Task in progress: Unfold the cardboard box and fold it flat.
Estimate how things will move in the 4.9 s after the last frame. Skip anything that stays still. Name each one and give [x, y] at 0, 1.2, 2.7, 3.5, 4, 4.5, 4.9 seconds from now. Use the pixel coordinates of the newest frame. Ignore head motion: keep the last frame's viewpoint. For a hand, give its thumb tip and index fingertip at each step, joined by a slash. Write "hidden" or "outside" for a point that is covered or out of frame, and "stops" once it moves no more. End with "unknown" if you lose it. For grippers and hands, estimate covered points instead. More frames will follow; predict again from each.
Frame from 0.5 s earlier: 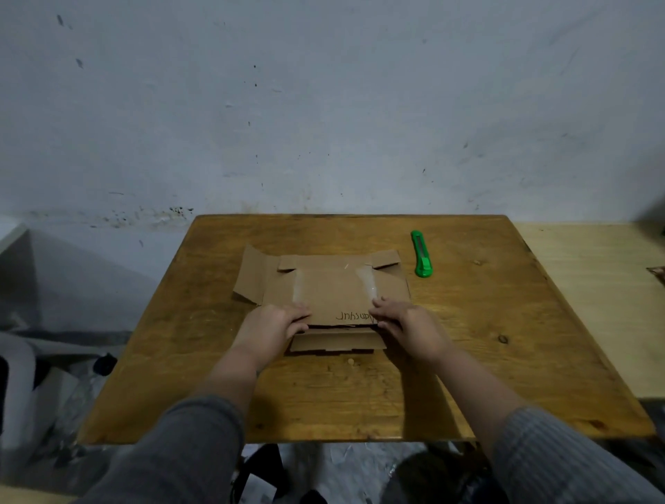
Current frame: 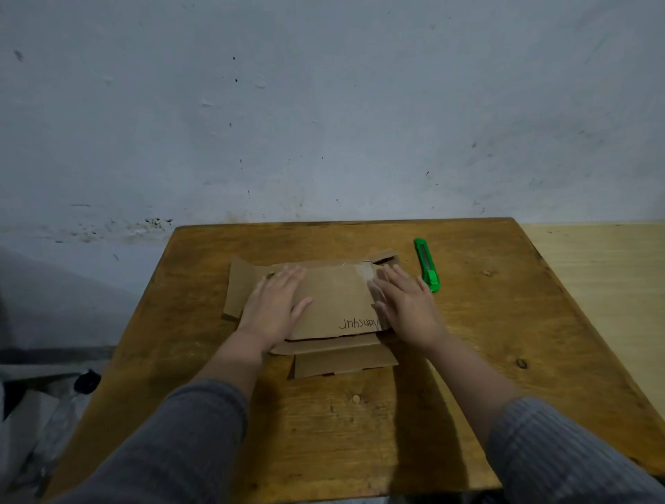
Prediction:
brown cardboard box: [328, 307] [324, 299] [319, 299] [311, 303] stops
left hand: [311, 294]/[304, 264] [294, 289]/[298, 276] [319, 317]/[295, 276] [273, 320]/[250, 287] [245, 307]/[215, 280] [273, 293]/[230, 253] [261, 293]/[212, 261]
right hand: [377, 299]/[374, 276] [371, 320]/[391, 291] [363, 304]/[363, 283] [352, 320]/[354, 291] stops

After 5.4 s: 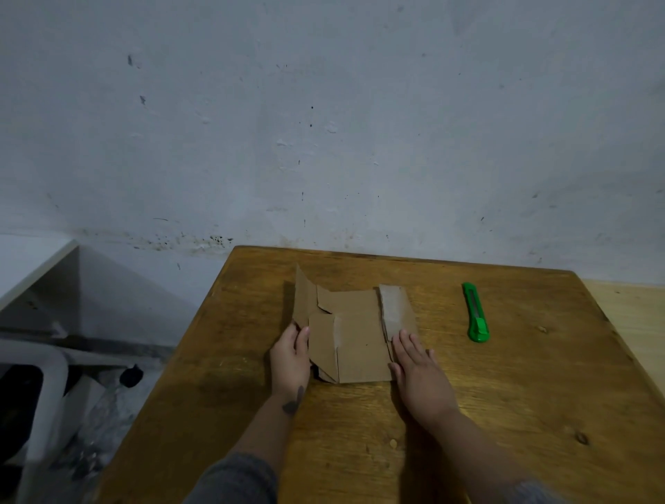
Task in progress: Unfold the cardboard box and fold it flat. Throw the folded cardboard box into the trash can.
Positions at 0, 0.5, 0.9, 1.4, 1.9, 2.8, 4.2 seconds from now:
brown cardboard box: [356, 335] [367, 332] [372, 325] [374, 327] [372, 330] [373, 331] [389, 373]
left hand: [305, 328]/[315, 329] [344, 322]/[338, 307] [373, 325]/[367, 307] [382, 340]/[374, 315] [378, 372]/[371, 351] [371, 322]/[356, 295] [387, 361]/[369, 329]
right hand: [393, 357]/[397, 328] [393, 357]/[396, 326] [392, 358]/[396, 328] [396, 343]/[406, 311] [388, 318]/[391, 291] [388, 321]/[389, 296] [408, 366]/[405, 336]

